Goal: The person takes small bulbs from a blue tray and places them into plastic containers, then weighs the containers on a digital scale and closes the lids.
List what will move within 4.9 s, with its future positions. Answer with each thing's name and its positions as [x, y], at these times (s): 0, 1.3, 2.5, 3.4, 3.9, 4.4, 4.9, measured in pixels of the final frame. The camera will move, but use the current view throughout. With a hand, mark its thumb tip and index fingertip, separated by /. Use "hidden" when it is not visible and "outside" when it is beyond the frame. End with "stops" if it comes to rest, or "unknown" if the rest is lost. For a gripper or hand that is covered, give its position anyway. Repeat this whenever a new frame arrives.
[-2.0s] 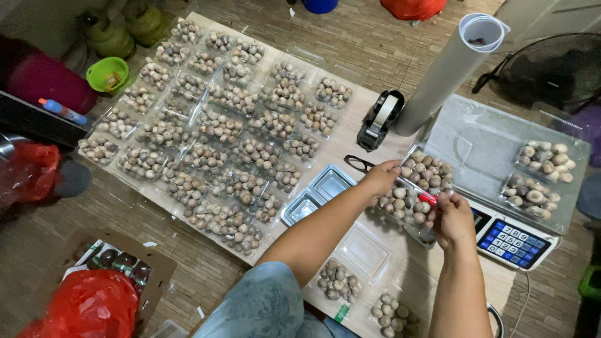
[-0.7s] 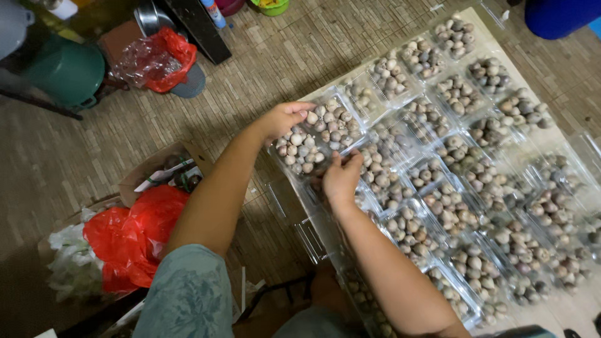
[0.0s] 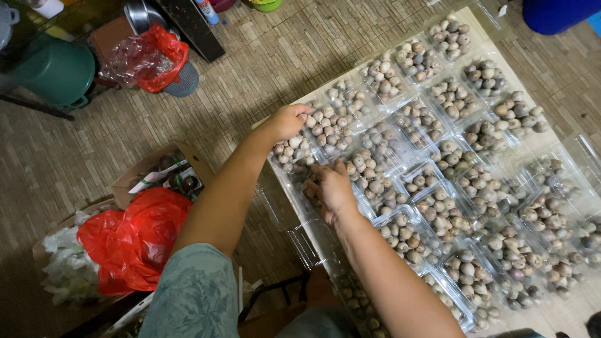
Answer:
clear plastic container of bulbs: [330, 128] [263, 110] stops
clear plastic container of bulbs: [294, 153] [225, 135] [225, 135] [225, 135] [225, 135] hidden hidden
clear plastic container of bulbs: outside outside outside [518, 264] [366, 85] [320, 45] [321, 46]
clear plastic container of bulbs: outside outside outside [462, 282] [338, 122] [293, 79] [291, 82]
left hand: [305, 118]/[314, 115] [397, 204]/[406, 189] outside [483, 248]/[485, 237] [335, 81]/[338, 73] [294, 38]/[298, 34] [298, 42]/[299, 36]
right hand: [317, 166]/[337, 160] outside outside [523, 304]/[527, 295] [378, 119]/[382, 115] [324, 74]/[331, 75] [333, 84]/[343, 85]

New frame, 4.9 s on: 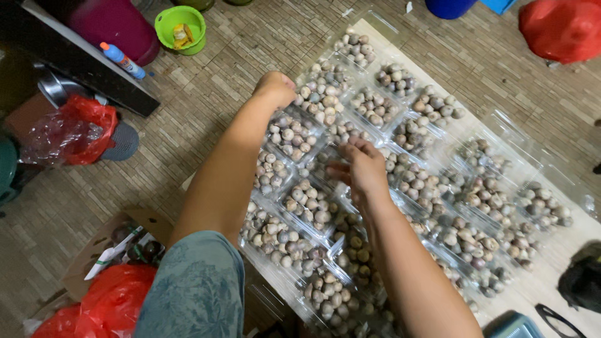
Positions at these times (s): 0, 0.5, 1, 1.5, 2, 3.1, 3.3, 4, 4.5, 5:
clear plastic container of bulbs: [319, 100] [345, 181] hidden hidden hidden hidden hidden hidden hidden hidden
left hand: [295, 98]/[296, 92] [339, 183]/[345, 168] outside outside outside outside outside outside outside outside
right hand: [341, 148]/[349, 144] outside outside outside outside outside outside outside outside outside

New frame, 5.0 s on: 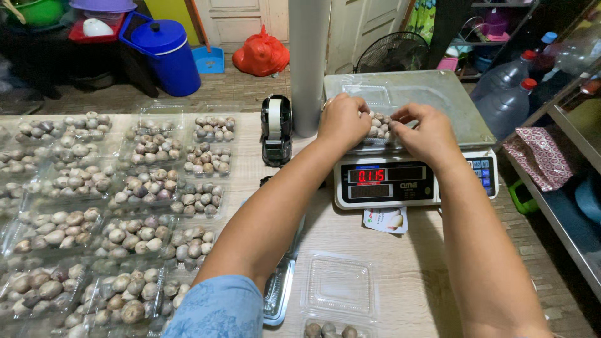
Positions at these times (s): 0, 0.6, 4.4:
clear plastic container of bulbs: [378, 126] [376, 113] [376, 113]
left hand: [366, 113]/[367, 113] [342, 210]/[340, 212] outside/[291, 332]
right hand: [392, 124]/[392, 116] [465, 232]/[466, 227] [405, 137]/[404, 120]

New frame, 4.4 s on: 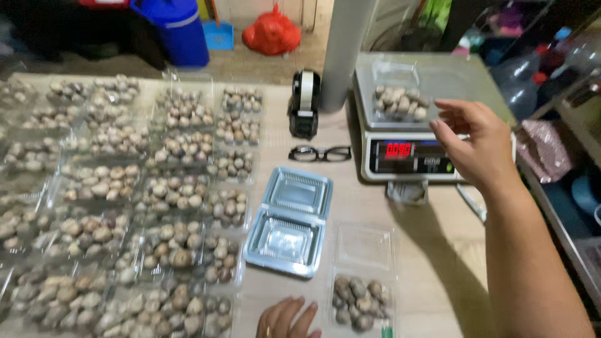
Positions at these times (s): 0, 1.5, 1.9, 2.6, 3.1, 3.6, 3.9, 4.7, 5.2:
clear plastic container of bulbs: [362, 301] [370, 290] [382, 292] [483, 101] [477, 94] stops
stack of empty plastic containers: [289, 221] [289, 221] [289, 221] [289, 221] [289, 221] [294, 205] [289, 206] [288, 203] [284, 205]
left hand: [319, 333]/[314, 305] [338, 293]/[331, 266] [358, 303]/[350, 265] [450, 99]/[447, 81] [421, 105]/[425, 93] [271, 274]/[271, 253] [288, 266]/[288, 252] [291, 253]/[296, 250] [292, 272]/[298, 261]
right hand: [436, 123]/[436, 106] [487, 196]/[491, 188] [419, 290]/[411, 267] [518, 98]/[518, 91] [498, 120]/[509, 105] [305, 263]/[303, 253] [308, 260]/[305, 253] [310, 254]/[309, 248] [311, 240]/[313, 234]

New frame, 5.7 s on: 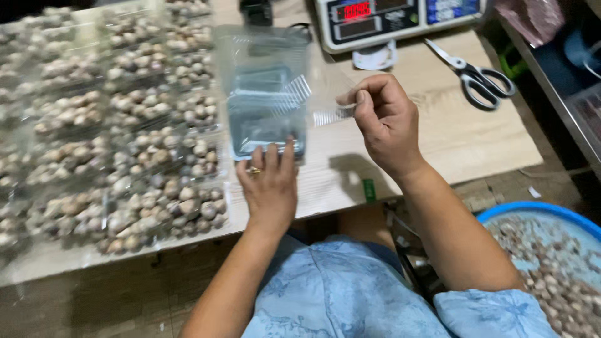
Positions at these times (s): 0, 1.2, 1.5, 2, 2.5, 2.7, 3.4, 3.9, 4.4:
stack of empty plastic containers: [266, 111] [259, 125] stops
clear plastic clamshell container: [300, 94] [367, 141] stops
left hand: [293, 172]/[291, 144] [322, 178]/[296, 145] [309, 183]/[293, 153] unknown
right hand: [359, 92]/[351, 95] [550, 301]/[560, 291] [530, 291]/[543, 284] outside outside [505, 20]/[508, 8] [528, 120]/[544, 108] [465, 35]/outside [470, 38]/[469, 2]

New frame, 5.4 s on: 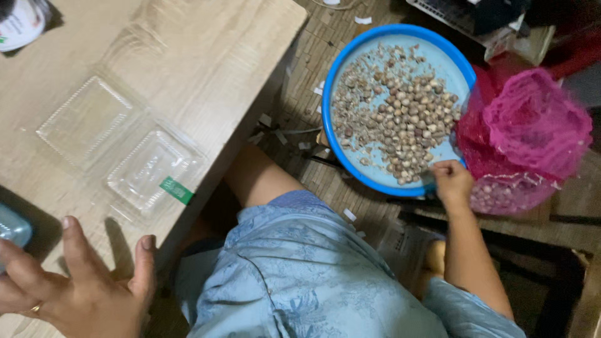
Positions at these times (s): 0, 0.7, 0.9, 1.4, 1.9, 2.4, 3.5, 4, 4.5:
handful of small bulbs: hidden hidden hidden hidden [447, 160] [434, 164] [366, 111] [126, 212] [143, 182]
left hand: [147, 237]/[68, 221] [165, 231]/[93, 213] [165, 231]/[90, 209] [166, 226]/[96, 207] [167, 228]/[95, 207] [166, 229]/[94, 209] [161, 229]/[143, 216] [141, 233]/[131, 226] [142, 222]/[131, 226]
right hand: [433, 167]/[436, 165] [410, 165]/[410, 161] [386, 160]/[396, 164] [404, 151]/[403, 155] [475, 148]/[454, 151] [419, 161]/[430, 163] [358, 99]/[373, 118] [124, 209]/[107, 188] [411, 148]/[410, 153]

